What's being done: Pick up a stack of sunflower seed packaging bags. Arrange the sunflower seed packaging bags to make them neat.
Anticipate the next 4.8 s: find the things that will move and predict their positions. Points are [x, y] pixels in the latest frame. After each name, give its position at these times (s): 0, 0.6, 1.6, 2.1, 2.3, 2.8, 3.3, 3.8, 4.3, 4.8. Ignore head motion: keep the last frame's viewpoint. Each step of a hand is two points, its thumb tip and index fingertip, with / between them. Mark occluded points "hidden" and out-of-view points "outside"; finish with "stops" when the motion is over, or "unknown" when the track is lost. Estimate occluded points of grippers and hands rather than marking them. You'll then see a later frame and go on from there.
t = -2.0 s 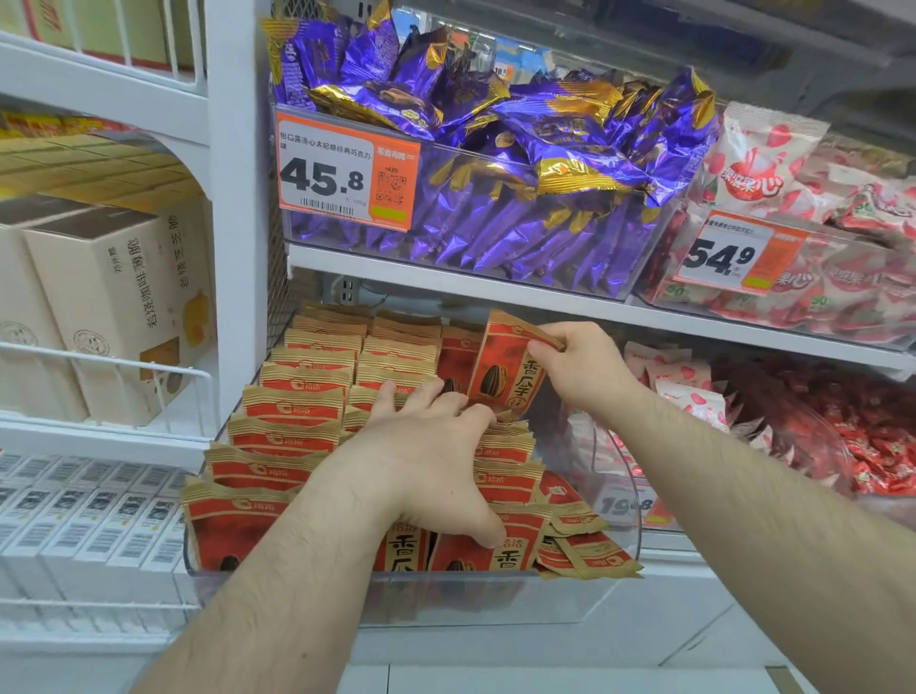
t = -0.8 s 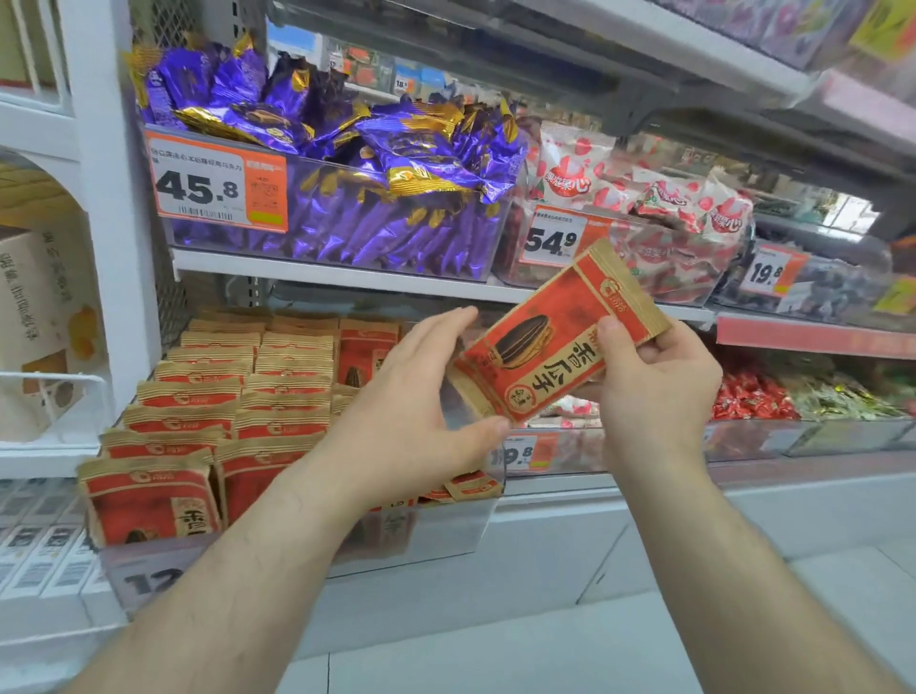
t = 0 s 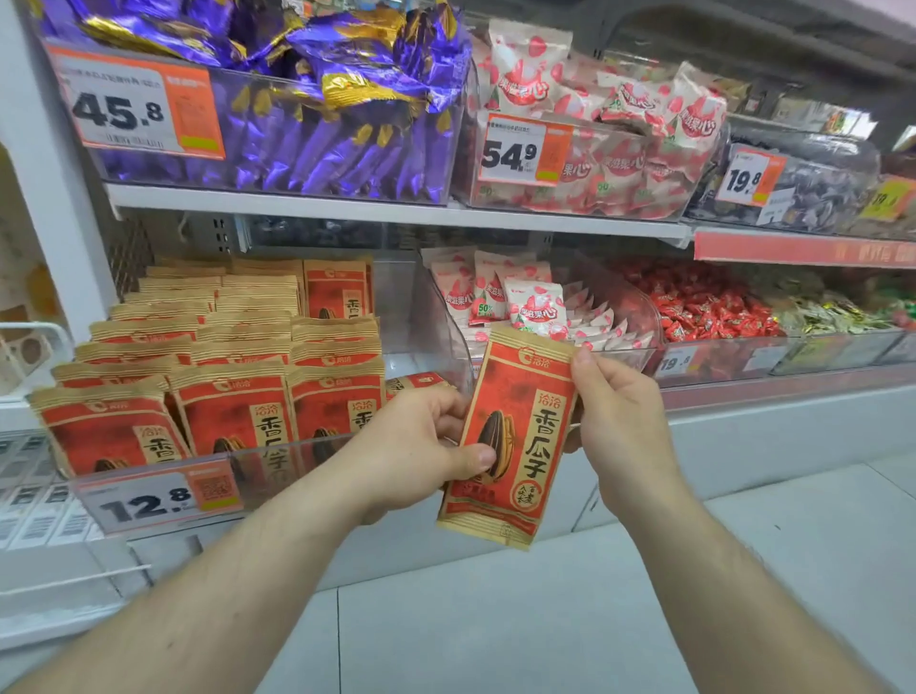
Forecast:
stack of red sunflower seed bags: [510, 436] [511, 430] [487, 392] [483, 388] [483, 388] [475, 414] [498, 484] [507, 485] [506, 485] [503, 471]
left hand: [487, 458]/[494, 433] [486, 453]/[492, 429] [466, 412]/[475, 395] [462, 406]/[473, 391] [460, 403]/[475, 393] [504, 414]/[464, 410] [531, 512]/[499, 461] [513, 443]/[514, 443] [525, 448]/[508, 447] [512, 435]/[511, 428]
right hand: [581, 347]/[543, 384] [560, 362]/[529, 397] [536, 399]/[510, 400] [523, 426]/[513, 393] [511, 455]/[508, 385] [465, 527]/[467, 376] [527, 415]/[511, 420] [532, 400]/[514, 421] [524, 436]/[509, 416] [513, 464]/[498, 404]

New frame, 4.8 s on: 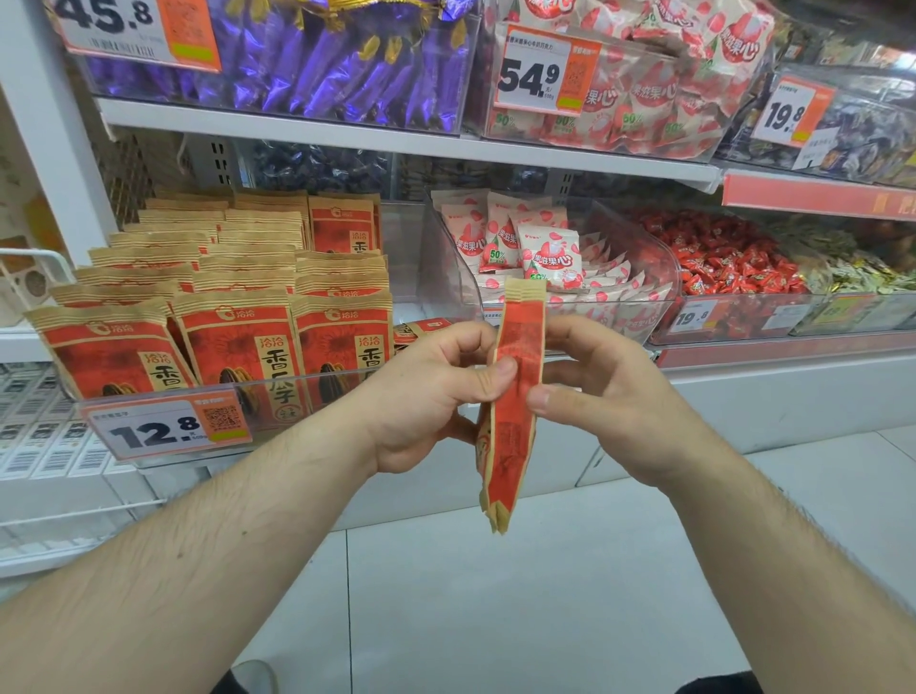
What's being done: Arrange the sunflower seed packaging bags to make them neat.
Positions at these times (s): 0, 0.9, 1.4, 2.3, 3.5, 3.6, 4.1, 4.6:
stack of red sunflower seed bags: [512, 403] [495, 368] [491, 363] [502, 385] [498, 365] [495, 358] [485, 343] [480, 334]
left hand: [523, 364]/[522, 362] [506, 327]/[512, 329] [495, 326]/[493, 325] [480, 358]/[467, 361] [464, 336]/[444, 342] [458, 329]/[438, 336] [446, 314]/[429, 321] [444, 307]/[433, 321]
right hand: [523, 396]/[509, 337] [512, 461]/[489, 315] [493, 458]/[496, 304] [567, 319]/[544, 333] [546, 331]/[523, 362] [545, 333]/[524, 367] [538, 352]/[517, 360] [521, 429]/[506, 336]

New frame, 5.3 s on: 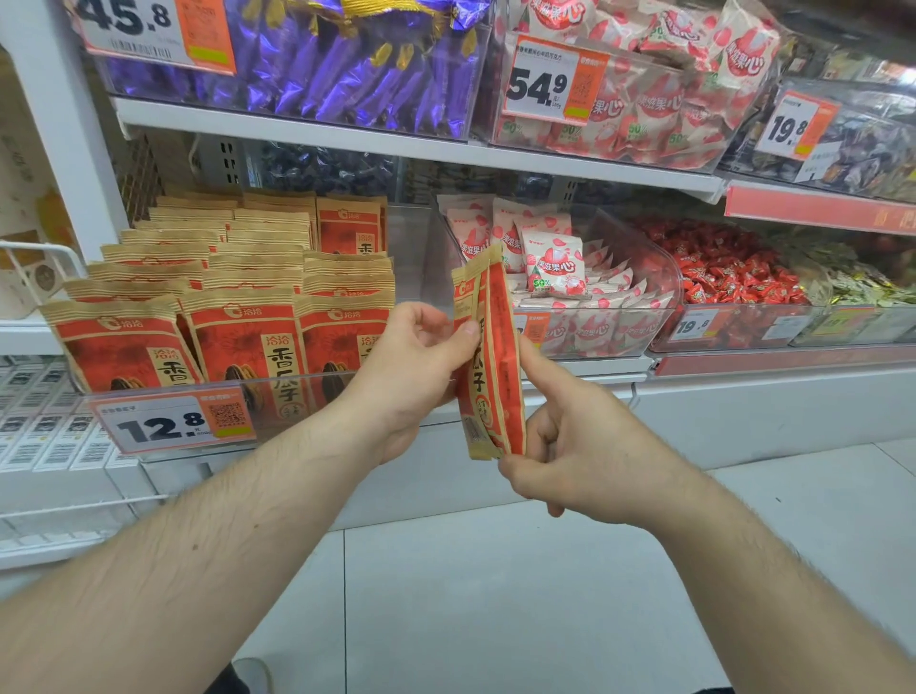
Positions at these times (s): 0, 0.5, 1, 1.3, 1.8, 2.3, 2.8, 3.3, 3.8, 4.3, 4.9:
stack of red sunflower seed bags: [490, 355] [477, 377] [508, 425] [514, 429] [500, 413] [486, 378] [483, 384] [481, 374] [487, 355] [539, 354] [535, 355]
left hand: [475, 320]/[454, 325] [486, 318]/[472, 334] [528, 365]/[520, 379] [529, 367]/[527, 371] [512, 350]/[501, 363] [492, 317]/[495, 307] [488, 321]/[502, 314] [483, 314]/[486, 317] [461, 330]/[442, 333] [483, 356]/[484, 362] [481, 358]/[485, 362]
right hand: [498, 462]/[482, 305] [467, 443]/[461, 337] [541, 337]/[528, 387] [541, 345]/[524, 385] [516, 391]/[500, 367] [487, 471]/[477, 330] [498, 485]/[479, 346] [482, 468]/[489, 325] [461, 448]/[506, 299] [505, 380]/[542, 320] [558, 357]/[546, 328]

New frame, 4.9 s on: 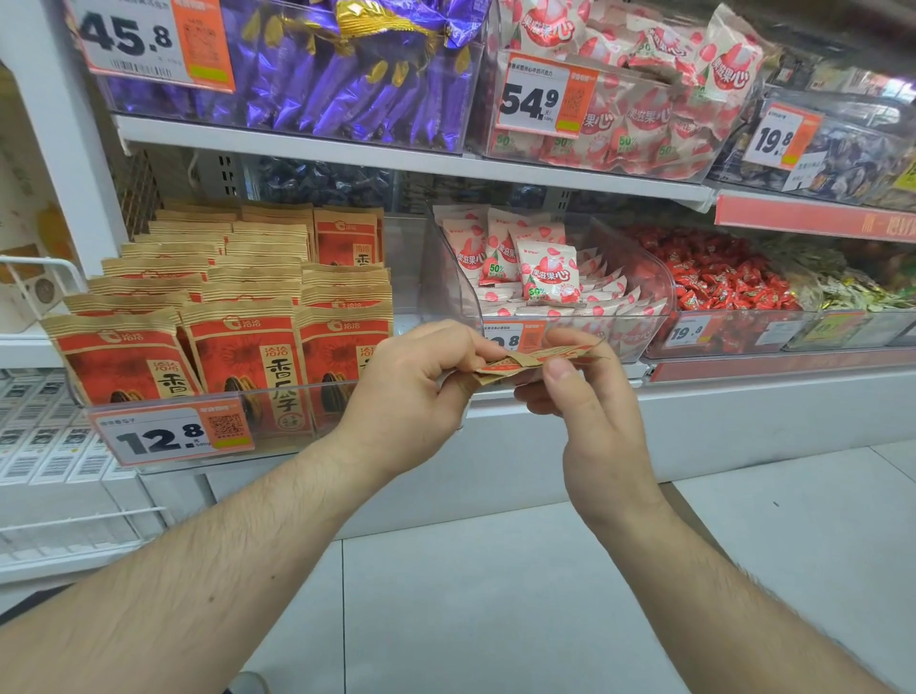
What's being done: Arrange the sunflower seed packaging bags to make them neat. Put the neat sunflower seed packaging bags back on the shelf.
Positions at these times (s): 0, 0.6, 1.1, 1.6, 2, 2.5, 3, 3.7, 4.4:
stack of red sunflower seed bags: [530, 363] [511, 374] [532, 204] [378, 206] [362, 262] [366, 281] hidden hidden hidden
stack of red sunflower seed bags: [348, 238] [348, 238] [348, 238] [348, 238] [348, 238] [348, 238] [353, 258] [387, 200] [498, 279]
left hand: [477, 367]/[481, 371] [480, 345]/[485, 335] [383, 311]/[359, 224] [368, 327]/[348, 246] [361, 322]/[352, 251] [360, 318]/[352, 249] [361, 319]/[350, 253] [360, 322]/[348, 246] [402, 215]/[413, 209]
right hand: [552, 366]/[540, 337] [531, 362]/[525, 360] [570, 204]/[557, 203] [396, 189]/[389, 187] [372, 262]/[365, 260] [359, 253]/[368, 265] [356, 247]/[355, 248] [416, 178]/[393, 170] [549, 228]/[530, 220]

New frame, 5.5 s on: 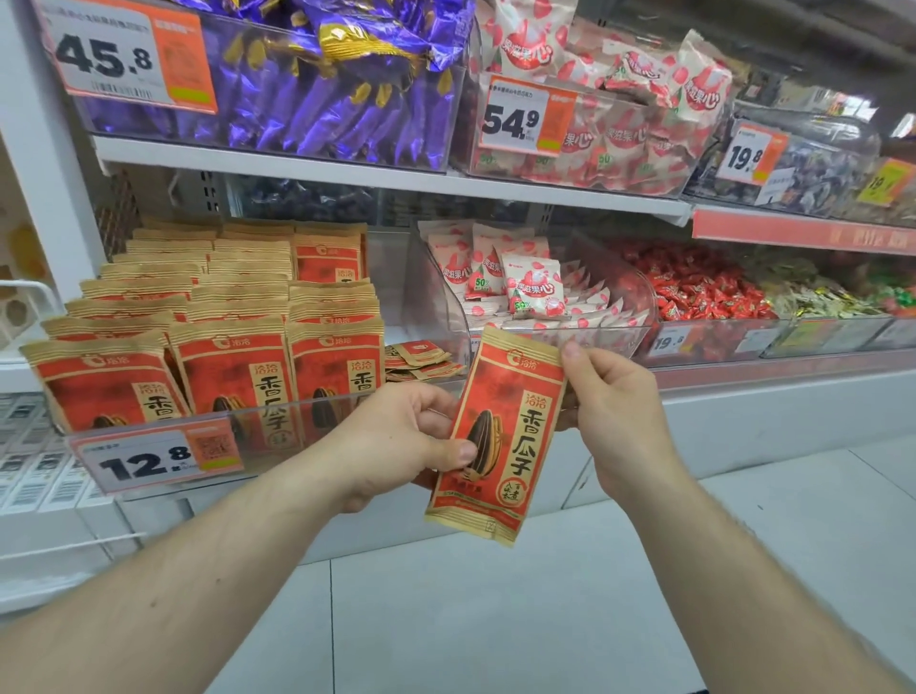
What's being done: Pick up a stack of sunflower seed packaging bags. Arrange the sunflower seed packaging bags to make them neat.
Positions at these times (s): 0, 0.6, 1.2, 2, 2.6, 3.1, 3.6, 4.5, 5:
stack of red sunflower seed bags: [499, 434] [486, 399] [467, 379] [470, 386] [475, 452] [481, 470] [480, 468] [462, 441] [454, 434]
left hand: [469, 456]/[474, 428] [461, 416]/[461, 399] [444, 386]/[455, 385] [455, 389]/[434, 370] [497, 461]/[474, 422] [497, 404]/[503, 417] [491, 400]/[500, 419] [475, 376]/[482, 385] [465, 366]/[466, 385]
right hand: [565, 341]/[542, 382] [534, 370]/[521, 396] [514, 392]/[506, 403] [471, 479]/[475, 340] [500, 397]/[498, 385] [499, 387]/[491, 384] [498, 400]/[483, 384] [469, 494]/[457, 354] [465, 517]/[459, 352]

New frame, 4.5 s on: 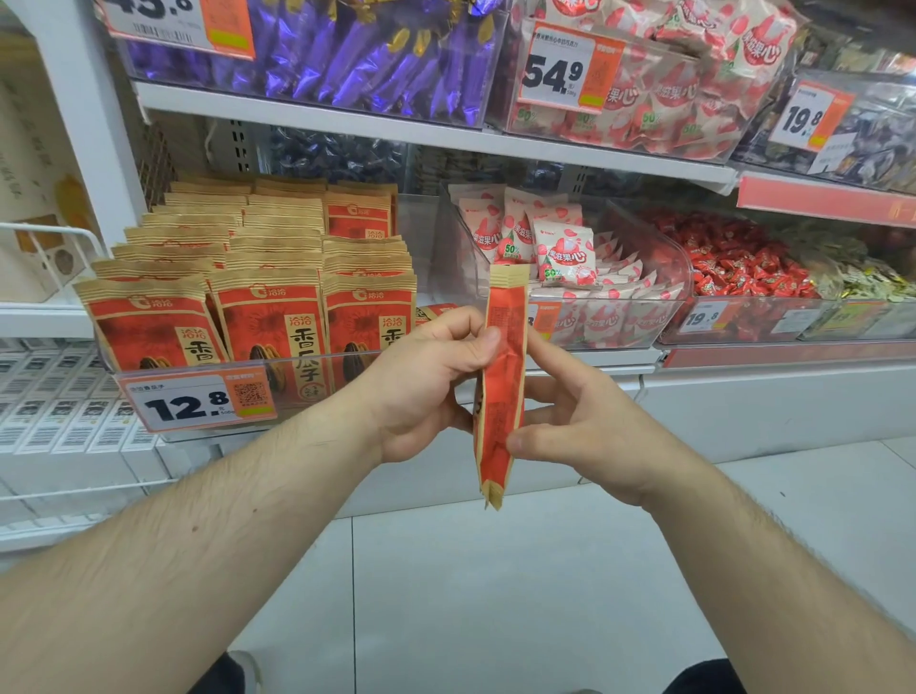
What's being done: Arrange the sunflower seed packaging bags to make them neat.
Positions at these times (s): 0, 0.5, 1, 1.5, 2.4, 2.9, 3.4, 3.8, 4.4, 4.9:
stack of red sunflower seed bags: [501, 384] [494, 376] [494, 362] [496, 350] [516, 410] [516, 388] [495, 353] [490, 344] [504, 356] [491, 371]
left hand: [509, 331]/[514, 342] [498, 322]/[499, 340] [483, 309]/[482, 328] [476, 314]/[458, 326] [494, 374]/[474, 377] [488, 351]/[464, 354] [462, 319]/[441, 324] [456, 310]/[440, 320] [490, 304]/[477, 317] [491, 317]/[485, 328]
right hand: [498, 447]/[490, 311] [493, 470]/[493, 307] [493, 451]/[509, 305] [459, 448]/[519, 283] [586, 324]/[556, 355] [569, 331]/[543, 353] [529, 368]/[527, 332] [522, 415]/[526, 310] [497, 448]/[491, 300] [481, 440]/[483, 327]

